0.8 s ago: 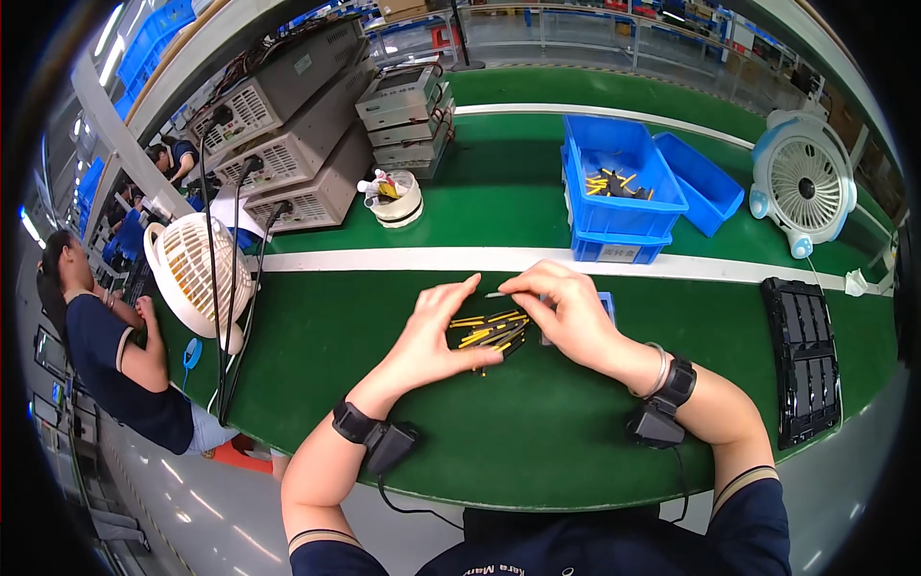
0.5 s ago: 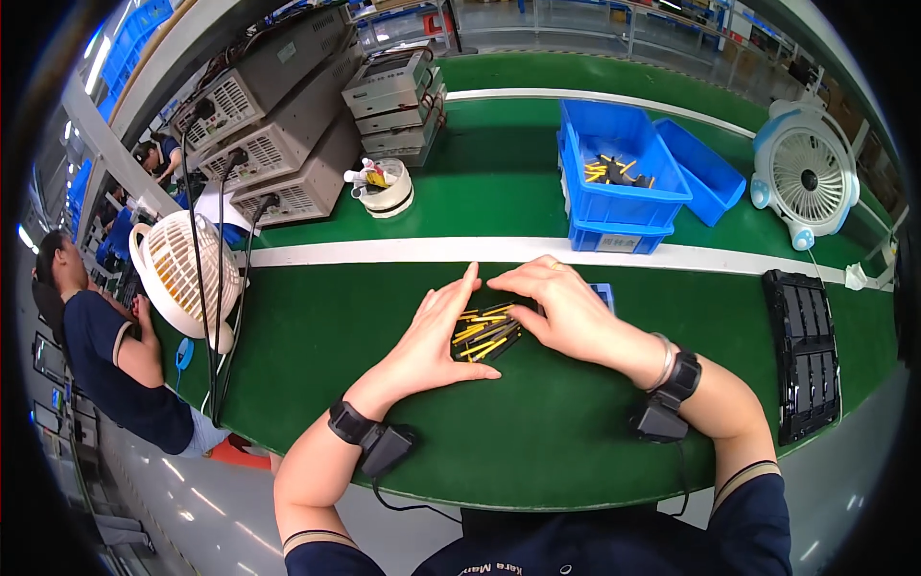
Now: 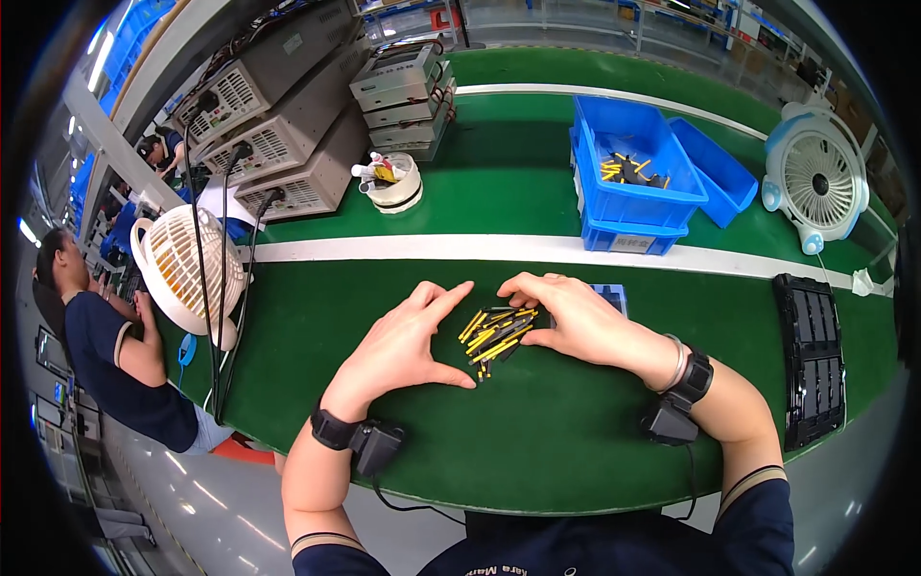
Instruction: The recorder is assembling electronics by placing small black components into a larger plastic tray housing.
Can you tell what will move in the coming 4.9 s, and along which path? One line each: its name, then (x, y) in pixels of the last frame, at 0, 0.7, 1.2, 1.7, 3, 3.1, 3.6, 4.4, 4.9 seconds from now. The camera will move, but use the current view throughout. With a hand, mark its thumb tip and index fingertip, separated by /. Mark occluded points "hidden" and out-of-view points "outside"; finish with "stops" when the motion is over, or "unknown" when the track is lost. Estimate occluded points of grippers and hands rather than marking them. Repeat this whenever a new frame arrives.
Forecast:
left hand: (460, 380)/(472, 283) (494, 347)/(502, 312) (488, 307)/(484, 297) (107, 295)/(100, 305) (538, 356)/(512, 377) (537, 355)/(511, 376) (519, 351)/(524, 351) (99, 292)/(99, 279) (506, 405)/(498, 365)
right hand: (526, 344)/(509, 297) (536, 354)/(506, 318) (515, 515)/(446, 445) (531, 512)/(449, 467) (511, 429)/(490, 431) (512, 419)/(486, 424) (519, 335)/(472, 374) (479, 371)/(461, 395) (500, 367)/(492, 390)

